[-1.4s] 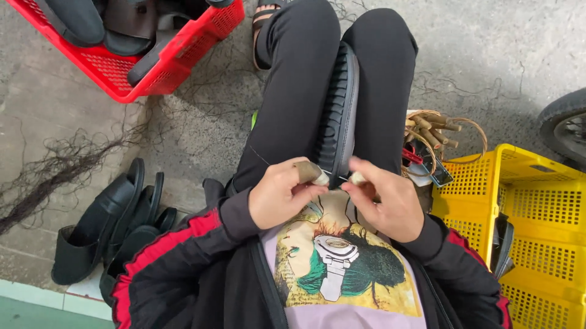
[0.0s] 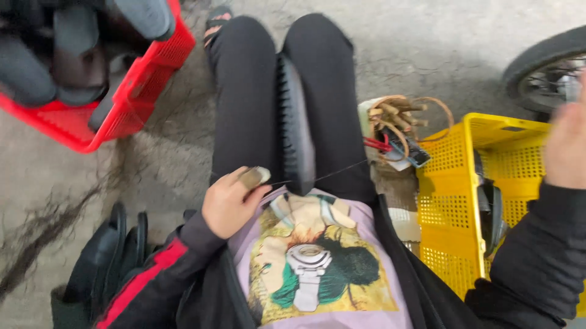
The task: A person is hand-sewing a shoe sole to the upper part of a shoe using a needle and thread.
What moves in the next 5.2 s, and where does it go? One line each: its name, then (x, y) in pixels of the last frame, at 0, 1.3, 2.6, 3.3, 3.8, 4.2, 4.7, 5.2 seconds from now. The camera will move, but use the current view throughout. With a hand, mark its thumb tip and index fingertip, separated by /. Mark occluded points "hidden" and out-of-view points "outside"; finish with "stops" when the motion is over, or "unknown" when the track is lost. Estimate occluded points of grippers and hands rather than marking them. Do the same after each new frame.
black sandal with ridged sole: (296, 123) (286, 122) (285, 124) (287, 124) (284, 121) (284, 117) (287, 120) (289, 135)
stitching awl with wooden handle: hidden (314, 185) (328, 188) (343, 175) (318, 181) (316, 178) (316, 179) (310, 194)
black sewing thread: (341, 170) (320, 205) (315, 186) (319, 190) (272, 160) (235, 158) stops
left hand: (265, 186)/(262, 179) (299, 213)/(299, 203) (296, 201)/(285, 212) (293, 197)/(276, 204) (236, 87)/(231, 111) (297, 189)/(282, 132) (301, 193)/(284, 135) (297, 206)/(277, 181)
right hand: (539, 122)/(550, 133) (314, 192)/(313, 184) (344, 189)/(332, 179) (358, 177)/(341, 155) (321, 185)/(308, 173) (330, 180)/(304, 170) (330, 186)/(304, 172) (312, 201)/(309, 188)

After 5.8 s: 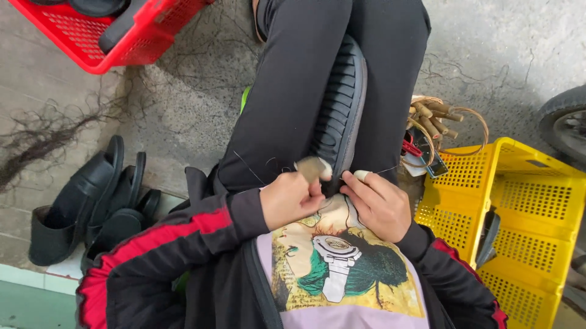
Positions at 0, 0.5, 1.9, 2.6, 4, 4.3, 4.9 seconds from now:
black sandal with ridged sole: (341, 111) (339, 108) (347, 105) (348, 112) (357, 124) (347, 136) (349, 119)
stitching awl with wooden handle: hidden hidden (358, 189) (434, 208) hidden (374, 210) (409, 200)
black sewing thread: (251, 171) (240, 161) (271, 158) (380, 193) hidden (308, 160) (283, 153)
left hand: (323, 196)/(317, 194) (321, 178)/(319, 147) (336, 188)/(327, 196) (331, 201)/(326, 174) (335, 171)/(339, 173) (322, 78)/(315, 107) (296, 144)/(289, 111)
right hand: (347, 187)/(345, 176) (359, 188)/(339, 172) (370, 196)/(361, 185) (435, 206)/(421, 204) (365, 214)/(357, 210) (362, 203)/(355, 199) (384, 193)/(373, 175)

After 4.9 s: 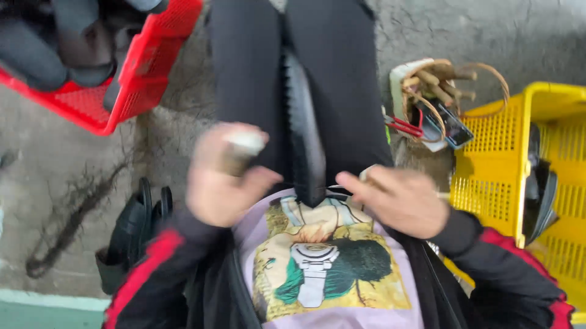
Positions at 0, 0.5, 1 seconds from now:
stitching awl with wooden handle: (389, 192) (335, 186) hidden
black sewing thread: (255, 172) (228, 172) hidden
left hand: (261, 162)/(241, 135) (316, 196)/(299, 146) (316, 201)/(298, 146)
right hand: (365, 188)/(346, 174) (346, 190)/(317, 178) (323, 195)/(326, 182)

